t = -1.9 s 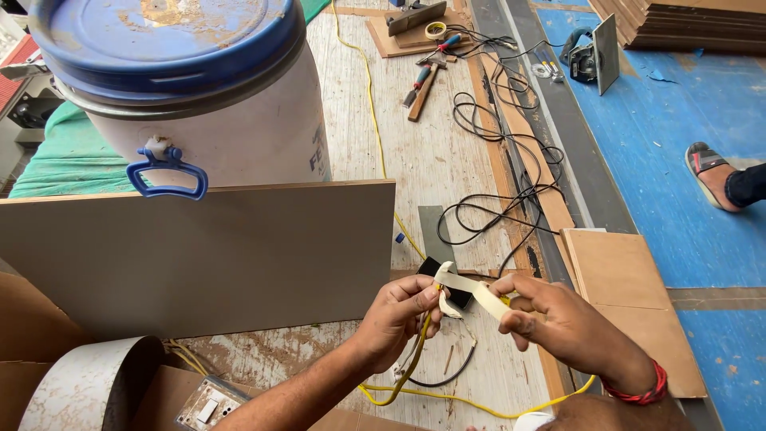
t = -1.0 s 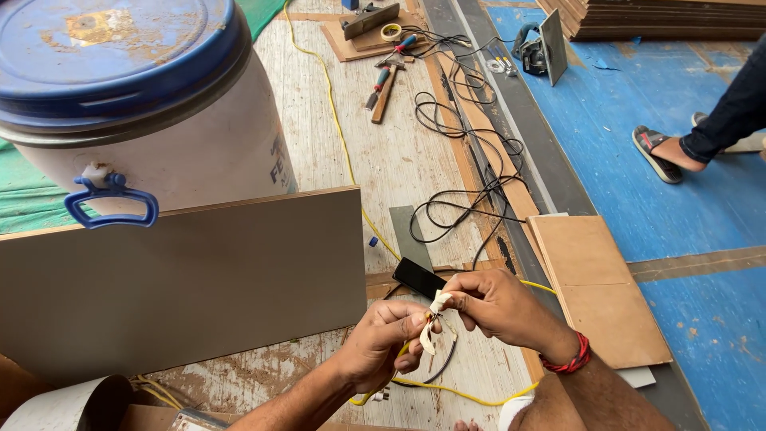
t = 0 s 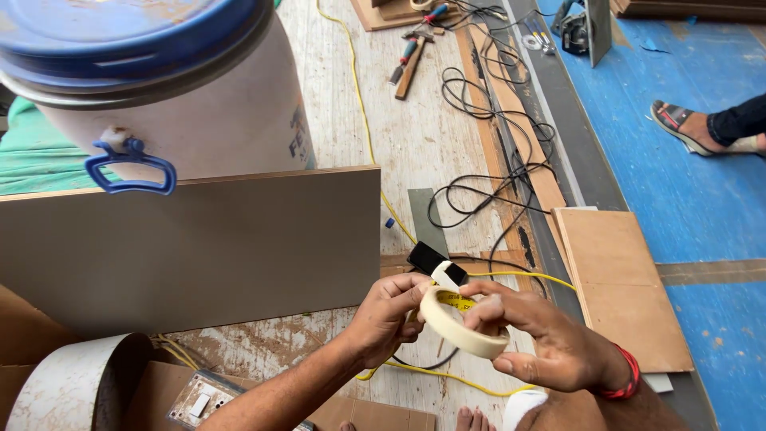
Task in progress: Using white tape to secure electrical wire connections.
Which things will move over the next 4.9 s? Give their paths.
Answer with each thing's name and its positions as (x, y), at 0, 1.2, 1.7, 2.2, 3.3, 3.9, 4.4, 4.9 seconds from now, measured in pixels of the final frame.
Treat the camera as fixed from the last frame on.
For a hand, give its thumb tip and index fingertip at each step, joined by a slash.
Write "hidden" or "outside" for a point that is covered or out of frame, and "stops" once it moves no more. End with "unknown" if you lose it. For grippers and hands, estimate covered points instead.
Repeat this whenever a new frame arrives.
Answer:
white masking tape roll: (463, 322) (453, 313) (453, 293) (502, 305) (455, 259) (440, 331) (477, 293) (445, 290)
yellow electrical cable with taped ends: (433, 285) (480, 356) (452, 335) (421, 289) (462, 332) (436, 281) (420, 304) (457, 340)
left hand: (425, 282)/(433, 293) (476, 344)/(495, 372) (459, 314)/(466, 328) (419, 281)/(430, 283) (461, 314)/(464, 334) (429, 276)/(441, 287) (427, 279)/(426, 298) (461, 324)/(459, 336)
right hand: (501, 364)/(470, 322) (481, 322)/(447, 314) (489, 320)/(471, 323) (501, 351)/(513, 328) (469, 291)/(449, 280) (470, 367)/(450, 318) (467, 318)/(463, 276) (482, 301)/(443, 286)

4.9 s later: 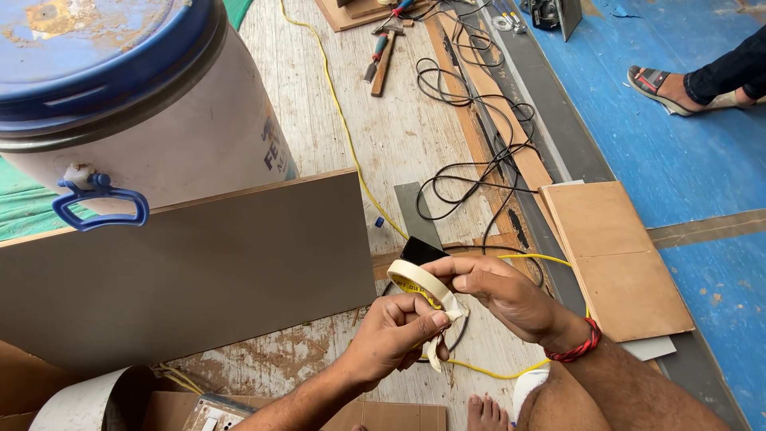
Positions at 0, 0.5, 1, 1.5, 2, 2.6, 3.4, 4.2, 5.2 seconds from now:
white masking tape roll: (419, 284) (447, 244) (458, 298) (469, 291) (432, 254) (397, 302) (427, 291) hidden (442, 337)
yellow electrical cable with taped ends: (438, 332) (440, 326) (392, 289) (412, 305) (416, 323) (428, 374) (393, 309) (424, 325) (405, 377)
left hand: (440, 315)/(440, 327) (441, 308)/(450, 306) (391, 273)/(403, 265) (408, 284)/(418, 288) (422, 299)/(427, 307) (413, 291)/(419, 292) (399, 276)/(404, 277) (429, 306)/(419, 291) (427, 310)/(420, 300)
right hand: (455, 291)/(418, 280) (477, 266)/(463, 246) (449, 325)/(452, 290) (435, 284)/(433, 285) (439, 285)/(421, 275) (430, 337)/(399, 296) (420, 295)/(408, 273) (426, 292)/(413, 295) (418, 294)/(415, 311)

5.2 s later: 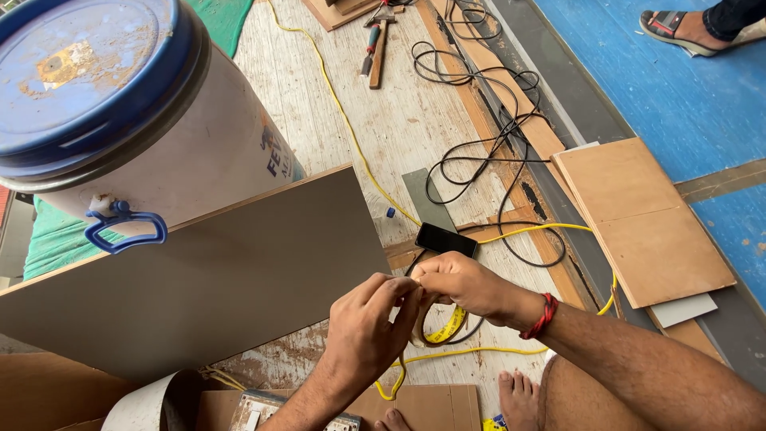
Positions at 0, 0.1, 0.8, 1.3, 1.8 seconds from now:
white masking tape roll: (443, 322) (444, 325) (428, 305) (429, 304) hidden
yellow electrical cable with taped ends: (401, 363) (405, 368) (410, 310) (411, 312) (402, 307)
left hand: (418, 297)/(410, 288) (421, 296)/(414, 287) (401, 277)/(400, 255) (392, 272)/(403, 269) (380, 261)/(398, 259)
right hand: (415, 283)/(415, 300) (412, 280)/(413, 294) (424, 281)/(403, 278) (421, 286)/(412, 295) (407, 315)/(403, 320)

